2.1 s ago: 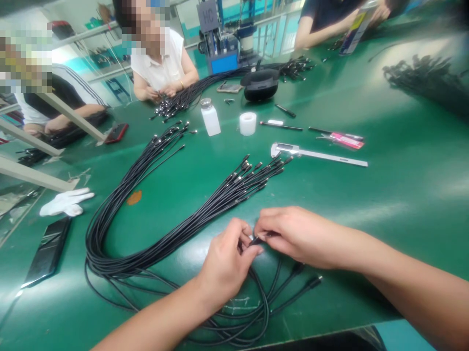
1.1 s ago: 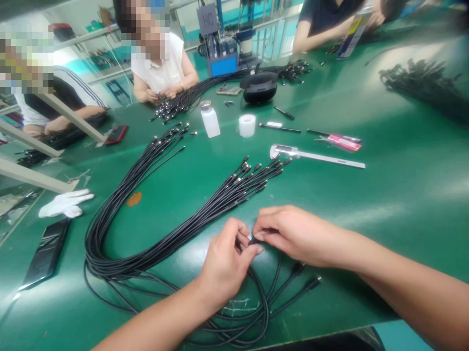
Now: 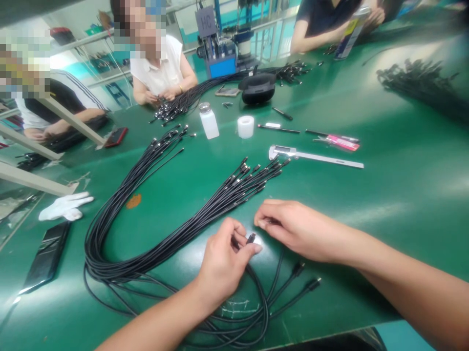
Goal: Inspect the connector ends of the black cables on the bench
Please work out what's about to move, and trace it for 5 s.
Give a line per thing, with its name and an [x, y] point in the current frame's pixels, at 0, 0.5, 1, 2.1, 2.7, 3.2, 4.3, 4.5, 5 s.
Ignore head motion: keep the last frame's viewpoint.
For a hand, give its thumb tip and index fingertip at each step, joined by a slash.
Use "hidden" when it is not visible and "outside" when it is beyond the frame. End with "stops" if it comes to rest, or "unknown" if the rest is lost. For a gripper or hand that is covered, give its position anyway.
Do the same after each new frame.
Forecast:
slim black blade tool: [271, 221] [255, 229] [253, 235] [254, 235] [259, 224] [284, 231] [271, 209] [267, 217] [271, 213]
black cable with connectors: [262, 291] [263, 288] [261, 290] [261, 289] [262, 289] [287, 290] stops
black cable with connectors: [258, 294] [259, 292] [258, 294] [258, 293] [260, 291] [264, 285] [263, 283] [262, 285] [260, 287]
left hand: [259, 246]/[246, 240] [253, 235]/[242, 232] [249, 237]/[242, 238] [248, 238]/[242, 240] [258, 240]/[244, 233] [257, 236]/[246, 229] [250, 230]/[248, 227] [252, 231]/[247, 230] [252, 232]/[247, 233]
right hand: [262, 224]/[262, 233] [254, 232]/[253, 246] [249, 237]/[252, 252] [250, 236]/[255, 253] [254, 227]/[249, 232] [275, 234]/[291, 240] [266, 210]/[255, 211] [256, 219]/[253, 225] [265, 217]/[258, 218]

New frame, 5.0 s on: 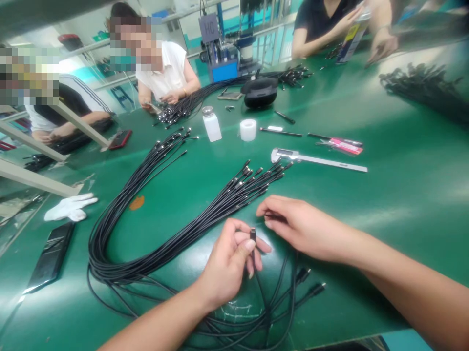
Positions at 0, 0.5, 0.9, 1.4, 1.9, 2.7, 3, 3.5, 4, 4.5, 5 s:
slim black blade tool: [274, 216] [278, 231] [278, 233] [278, 234] [279, 235] [280, 234] [280, 228] [282, 209] [284, 182] [270, 183] [284, 213]
black cable with connectors: [263, 291] [263, 290] [264, 290] [264, 290] [264, 291] [264, 291] [263, 291] [263, 292] [286, 281] stops
bunch of black cables: [194, 233] [194, 233] [194, 233] [194, 233] [194, 233] [194, 233] [194, 233] [194, 233] [194, 233] [170, 257] [193, 218]
left hand: [255, 235]/[250, 236] [251, 235]/[249, 236] [252, 237]/[251, 240] [253, 240]/[252, 242] [254, 240]/[253, 243] [253, 239]/[254, 242] [253, 238]/[253, 240] [263, 245]/[265, 238] [232, 225]/[226, 200] [216, 208]/[214, 205] [201, 202]/[195, 194]
right hand: [268, 220]/[261, 221] [259, 233]/[259, 255] [258, 235]/[257, 253] [258, 235]/[257, 252] [261, 237]/[260, 254] [261, 235]/[258, 254] [261, 228]/[263, 247] [266, 209]/[266, 219] [274, 188]/[258, 183] [250, 188]/[254, 195] [272, 188]/[241, 185]

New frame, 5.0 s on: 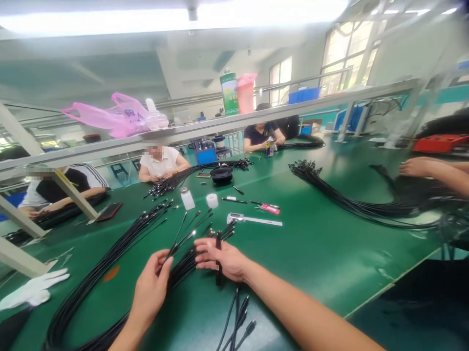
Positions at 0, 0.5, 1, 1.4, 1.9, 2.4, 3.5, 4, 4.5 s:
slim black blade tool: [219, 259] [225, 244] [231, 240] [232, 242] [227, 256] [222, 256] [226, 255] [212, 258] [213, 248]
bunch of black cables: [164, 267] [201, 280] [189, 267] [178, 273] [179, 303] [187, 312] [179, 307] [173, 317] [187, 310]
left hand: [172, 258]/[170, 254] [202, 293]/[207, 267] [207, 263]/[210, 264] [181, 252]/[181, 258] [177, 264]/[172, 268] [207, 282]/[204, 278] [197, 264]/[189, 270] [205, 285]/[201, 282] [193, 275]/[192, 268]
right hand: [207, 242]/[198, 243] [215, 229]/[207, 231] [218, 230]/[215, 223] [217, 232]/[215, 228] [207, 255]/[204, 255] [205, 255]/[206, 255] [210, 249]/[210, 240] [191, 264]/[195, 250] [194, 264]/[200, 260]

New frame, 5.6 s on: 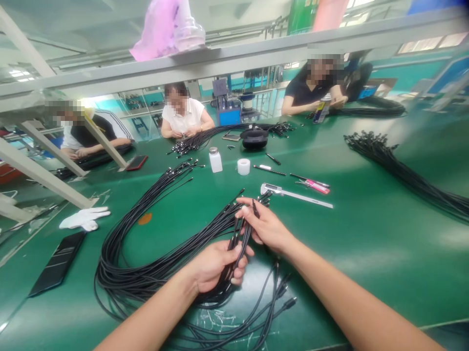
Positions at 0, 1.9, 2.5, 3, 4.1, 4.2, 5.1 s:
slim black blade tool: [256, 211] hidden [258, 226] [256, 232] [260, 247] stops
bunch of black cables: [232, 265] [233, 292] [233, 286] [234, 283] [232, 285] stops
left hand: [246, 245]/[252, 254] [244, 244]/[243, 244] [246, 246]/[241, 244] [248, 249]/[241, 243] [245, 246]/[239, 243] [245, 246]/[240, 244] [244, 247]/[240, 247]
right hand: [242, 209]/[238, 201] outside [251, 229]/[250, 232] [248, 235]/[251, 240] [245, 244]/[243, 258] [244, 244]/[242, 257] [245, 245]/[248, 262]

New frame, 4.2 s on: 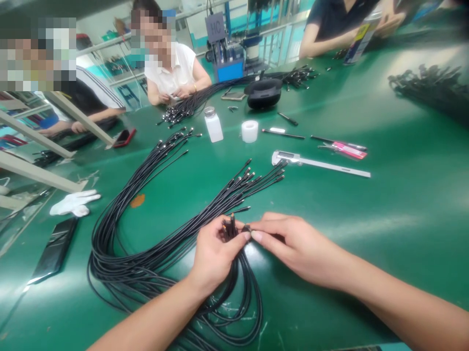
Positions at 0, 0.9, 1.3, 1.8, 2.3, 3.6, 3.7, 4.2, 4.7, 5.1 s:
slim black blade tool: [273, 235] [273, 236] [274, 236] [275, 233] [275, 235] [275, 217] [274, 220] [277, 233] stops
left hand: [252, 232]/[244, 229] [251, 233]/[245, 233] [251, 233]/[245, 233] [254, 235]/[247, 231] [255, 236]/[249, 233] [258, 236]/[243, 229] [255, 232]/[243, 227] [255, 233]/[250, 228] [256, 236]/[253, 233] [256, 236]/[254, 233]
right hand: [251, 232]/[249, 246] [252, 234]/[255, 251] [253, 233]/[253, 250] [257, 231]/[258, 249] [255, 232]/[260, 251] [261, 216]/[262, 222] [261, 219]/[256, 223] [259, 234]/[256, 248] stops

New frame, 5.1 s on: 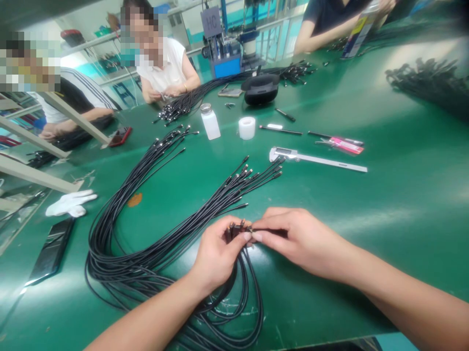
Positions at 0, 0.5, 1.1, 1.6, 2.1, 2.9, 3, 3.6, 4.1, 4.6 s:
slim black blade tool: [273, 232] [273, 232] [273, 231] [276, 228] [275, 231] [276, 224] [277, 222] [295, 227] [281, 226] [279, 228]
black cable with connectors: hidden hidden hidden hidden [260, 303] [261, 306] [262, 307] [294, 312] [299, 318] [299, 318]
left hand: [254, 233]/[252, 230] [254, 234]/[252, 231] [254, 233]/[253, 232] [254, 232]/[249, 228] [258, 235]/[253, 232] [262, 239]/[253, 231] [263, 240]/[252, 232] [257, 234]/[247, 228] [256, 235]/[246, 227] [260, 242]/[245, 229]
right hand: [255, 234]/[255, 247] [256, 234]/[254, 246] [257, 234]/[255, 246] [261, 230]/[256, 241] [258, 232]/[258, 250] [257, 228]/[257, 233] [260, 219]/[262, 229] [273, 232]/[293, 244] [262, 229]/[261, 238] [260, 232]/[257, 237]

